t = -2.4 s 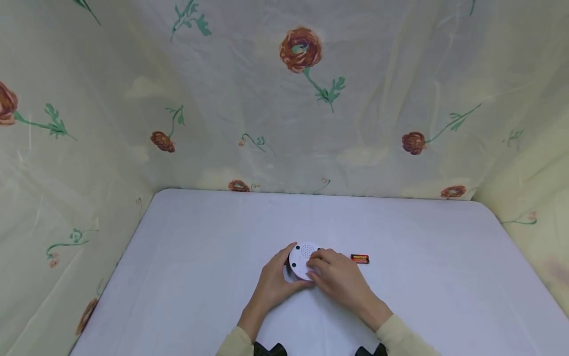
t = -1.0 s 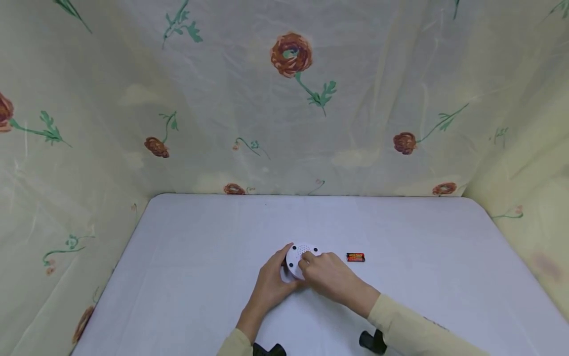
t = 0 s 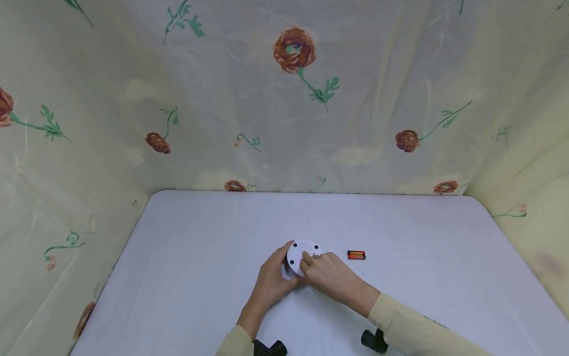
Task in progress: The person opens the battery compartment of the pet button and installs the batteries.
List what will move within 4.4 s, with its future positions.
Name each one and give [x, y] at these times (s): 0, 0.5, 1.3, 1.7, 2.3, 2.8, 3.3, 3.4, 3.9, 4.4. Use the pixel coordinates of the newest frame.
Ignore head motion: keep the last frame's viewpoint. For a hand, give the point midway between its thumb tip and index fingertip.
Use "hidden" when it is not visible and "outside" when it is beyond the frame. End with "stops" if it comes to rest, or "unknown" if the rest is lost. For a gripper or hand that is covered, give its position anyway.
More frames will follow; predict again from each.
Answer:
white battery cover: [299, 264] [298, 266] [300, 263] [301, 262] [302, 265] [308, 291] [308, 320] [308, 320] [309, 319] [314, 319]
right hand: [315, 262] [313, 263] [316, 264] [317, 264] [319, 266] [323, 292] [323, 318] [323, 317] [324, 317] [325, 296]

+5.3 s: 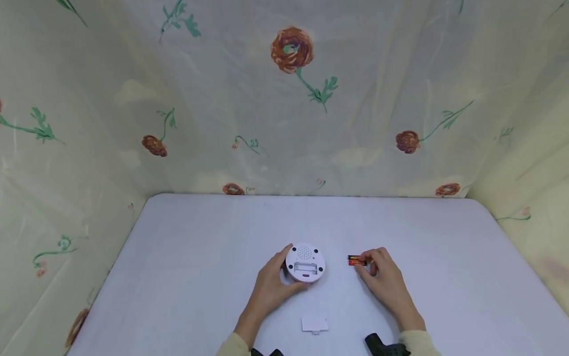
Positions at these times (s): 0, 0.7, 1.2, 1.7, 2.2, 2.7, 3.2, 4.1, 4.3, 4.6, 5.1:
orange and black battery: [357, 262] [356, 262] [359, 261] [357, 257] [353, 256] [342, 259] [336, 262] [326, 265] stops
right hand: [363, 258] [365, 256] [366, 257] [365, 253] [363, 251] [351, 253] [345, 255] [336, 260] stops

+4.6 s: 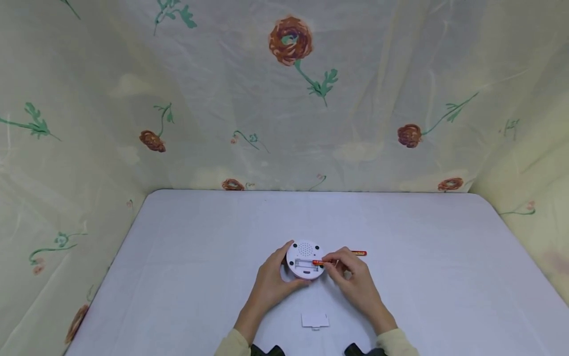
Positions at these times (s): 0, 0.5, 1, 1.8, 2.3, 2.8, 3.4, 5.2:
orange and black battery: [323, 262] [322, 262] [320, 263] [315, 263] [312, 264] [309, 262] stops

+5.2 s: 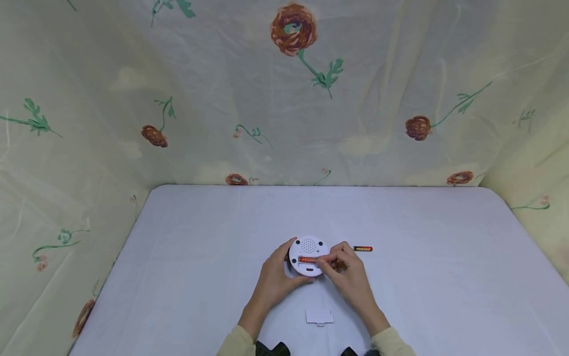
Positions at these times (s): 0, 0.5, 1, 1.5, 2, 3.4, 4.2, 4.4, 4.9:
right hand: [327, 257] [327, 258] [327, 257] [326, 257] [327, 256] [370, 238] [363, 241] [363, 239] [355, 239]

